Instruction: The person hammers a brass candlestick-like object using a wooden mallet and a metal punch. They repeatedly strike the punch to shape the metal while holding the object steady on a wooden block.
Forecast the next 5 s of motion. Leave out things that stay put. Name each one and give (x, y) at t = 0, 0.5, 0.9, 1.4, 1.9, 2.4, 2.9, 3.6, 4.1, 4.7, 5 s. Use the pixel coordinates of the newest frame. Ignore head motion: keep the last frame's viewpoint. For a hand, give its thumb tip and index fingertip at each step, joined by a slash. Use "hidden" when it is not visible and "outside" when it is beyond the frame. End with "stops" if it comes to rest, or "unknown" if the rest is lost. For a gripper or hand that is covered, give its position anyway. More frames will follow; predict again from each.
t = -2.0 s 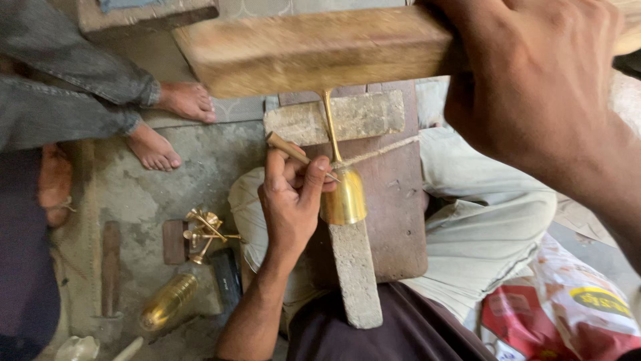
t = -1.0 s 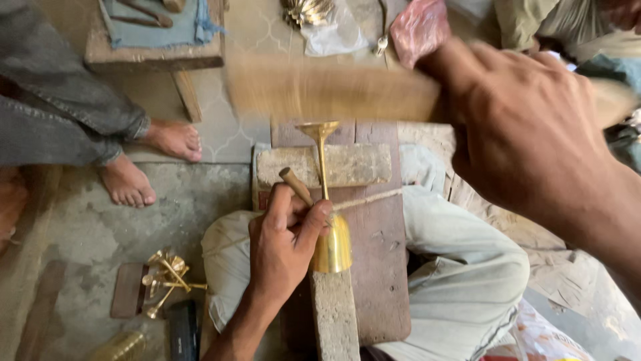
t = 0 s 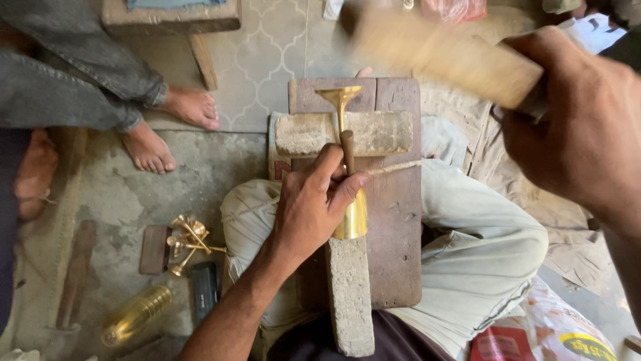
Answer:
wooden mallet: (466, 65) (477, 102) (480, 93) (493, 108) (480, 129) (517, 118) (561, 112) (497, 160) (493, 166) (522, 140) (419, 199)
metal punch: (348, 155) (360, 159) (364, 159) (375, 160) (375, 166) (366, 174) (379, 172) (386, 173) (396, 180) (397, 177) (277, 168)
left hand: (366, 178)/(346, 164) (372, 180)/(355, 167) (375, 183)/(361, 161) (382, 186)/(367, 163) (384, 191)/(369, 169) (377, 191)/(358, 189) (384, 194)/(368, 180) (390, 199)/(377, 176) (396, 209)/(385, 178) (395, 208)/(384, 184) (302, 184)/(297, 179)
right hand: (518, 99)/(505, 48) (521, 119)/(516, 83) (518, 134)/(528, 92) (518, 156)/(528, 120) (524, 158)/(531, 126) (531, 163)/(552, 129) (530, 172)/(548, 141) (527, 183)/(532, 159) (527, 198)/(532, 165) (511, 206)/(522, 179) (431, 234)/(438, 210)

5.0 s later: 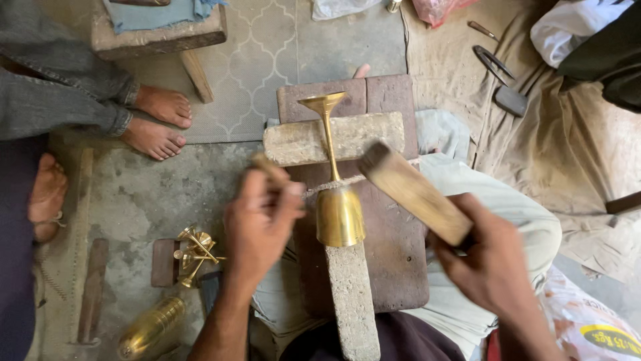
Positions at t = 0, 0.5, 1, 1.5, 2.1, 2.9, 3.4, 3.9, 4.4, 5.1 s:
wooden mallet: (421, 199) (363, 172) (355, 160) (473, 193) (555, 179) (544, 159) (471, 141) (436, 118) (585, 181) (550, 112)
metal punch: (272, 172) (211, 233) (262, 198) (350, 137) (396, 159) (380, 167) (359, 169) (330, 176) (367, 206) (349, 189)
left hand: (299, 188)/(294, 182) (223, 247)/(219, 233) (218, 269)/(206, 259) (350, 176)/(349, 157) (374, 193)/(385, 169) (366, 193)/(368, 175) (356, 197)/(352, 176) (342, 207)/(333, 188) (353, 211)/(368, 199) (351, 206)/(350, 199)
right hand: (434, 235)/(441, 209) (340, 241)/(378, 193) (341, 241)/(375, 194) (448, 247)/(466, 220) (494, 229)/(511, 198) (505, 205)/(525, 177) (527, 156)/(514, 116) (507, 145)/(494, 113) (540, 214)/(545, 190) (542, 172)/(530, 142)

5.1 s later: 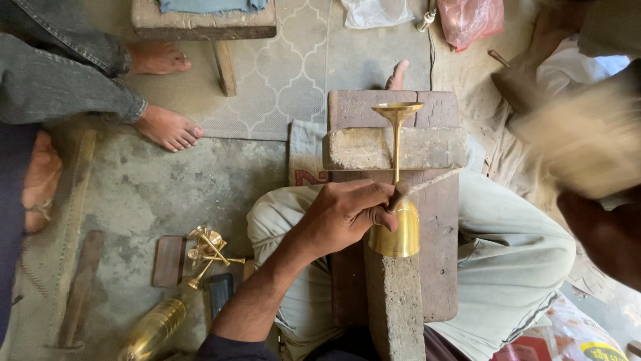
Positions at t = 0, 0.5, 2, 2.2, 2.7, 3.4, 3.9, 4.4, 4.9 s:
wooden mallet: (586, 140) (500, 132) (456, 60) (427, 129) (513, 218) (535, 142) (530, 84) (494, 130) (480, 173)
metal punch: (397, 197) (383, 193) (355, 192) (341, 200) (309, 215) (422, 153) (415, 153) (432, 159) (441, 164)
left hand: (396, 214)/(398, 206) (393, 218)/(384, 207) (376, 216)/(367, 206) (364, 217)/(357, 208) (342, 225)/(329, 215) (432, 180)/(417, 161) (426, 179)/(410, 161) (435, 187)/(424, 164) (432, 186)/(428, 170)
right hand: (575, 191)/(566, 164) (529, 160)/(523, 140) (501, 121)/(465, 91) (504, 131)/(476, 97) (495, 250)/(506, 237) (509, 193)/(525, 169) (522, 150)/(538, 114) (522, 168)/(518, 137) (503, 201)/(500, 168)

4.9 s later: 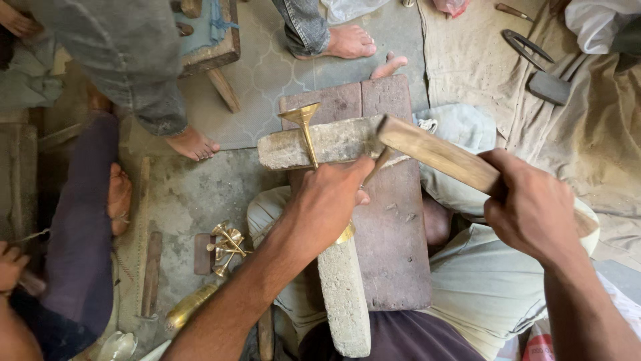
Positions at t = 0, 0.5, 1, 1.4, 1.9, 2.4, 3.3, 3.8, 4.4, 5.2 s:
wooden mallet: (456, 165) (475, 183) (524, 165) (480, 193) (507, 192) (548, 181) (564, 143) (420, 97) (332, 74) (299, 88)
metal punch: (377, 166) (386, 181) (384, 186) (381, 194) (381, 196) (374, 207) (281, 182) (307, 171) (306, 179) (294, 186)
left hand: (366, 190)/(363, 174) (369, 200)/(372, 189) (361, 209)/(370, 191) (357, 212)/(369, 193) (350, 216)/(369, 198) (349, 226)/(364, 208) (302, 197)/(298, 184) (321, 195)/(319, 183) (318, 200)/(312, 196) (313, 198)/(304, 201)
right hand: (485, 197)/(480, 158) (471, 228)/(482, 204) (482, 233)/(497, 203) (484, 236)/(506, 205) (490, 236)/(509, 208) (494, 233)/(520, 210) (520, 227)/(555, 197) (458, 147)/(460, 100) (383, 110)/(368, 69) (363, 85)/(343, 65)

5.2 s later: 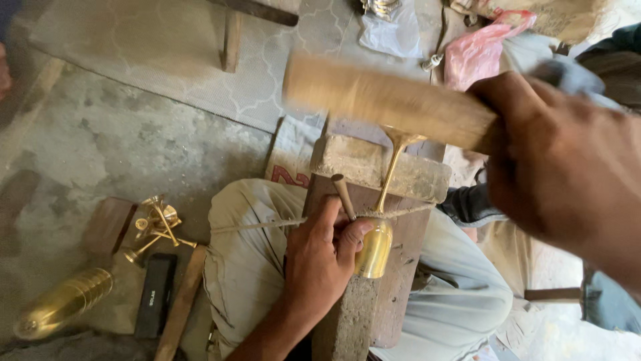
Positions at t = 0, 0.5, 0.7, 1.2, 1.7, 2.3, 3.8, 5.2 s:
wooden mallet: (411, 105) (422, 124) (433, 150) (449, 161) (450, 182) (560, 211) (482, 173) (478, 225)
metal punch: (346, 199) (352, 206) (353, 207) (353, 218) (359, 226) (290, 214) (423, 189) (433, 221)
left hand: (372, 221)/(352, 219) (376, 228)/(356, 225) (376, 228)/(353, 226) (377, 235)/(355, 236) (381, 242)/(357, 242) (333, 223)/(315, 219) (416, 223)/(409, 201) (412, 240)/(422, 222)
right hand: (502, 145)/(487, 117) (501, 151)/(488, 116) (502, 148)/(489, 122) (520, 168)/(507, 128) (533, 186)/(518, 141) (538, 248)/(564, 226) (481, 228)/(490, 205) (449, 266)/(459, 253)

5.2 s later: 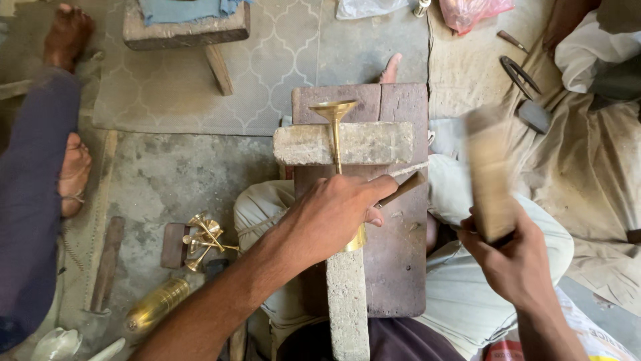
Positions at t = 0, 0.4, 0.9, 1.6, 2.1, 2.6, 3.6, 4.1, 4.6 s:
wooden mallet: (491, 180) (469, 188) (531, 169) (482, 193) (489, 115) (391, 116) (374, 146) (382, 143) (379, 156)
metal punch: (401, 190) (400, 195) (397, 202) (337, 192) (335, 172) (338, 173) (316, 201) (318, 199) (319, 208)
left hand: (380, 214)/(389, 193) (377, 214)/(388, 194) (372, 218)/(386, 198) (352, 209)/(348, 200) (346, 200)/(341, 185) (348, 199)/(341, 192) (335, 205)/(324, 212) (337, 210)/(318, 212) (340, 215)/(319, 219)
right hand: (463, 233)/(475, 217) (465, 242)/(475, 227) (472, 242)/(487, 228) (499, 239)/(522, 204) (501, 198)/(521, 143) (472, 138)/(452, 90) (440, 119)/(411, 92) (449, 138)/(426, 93) (458, 148)/(433, 104)

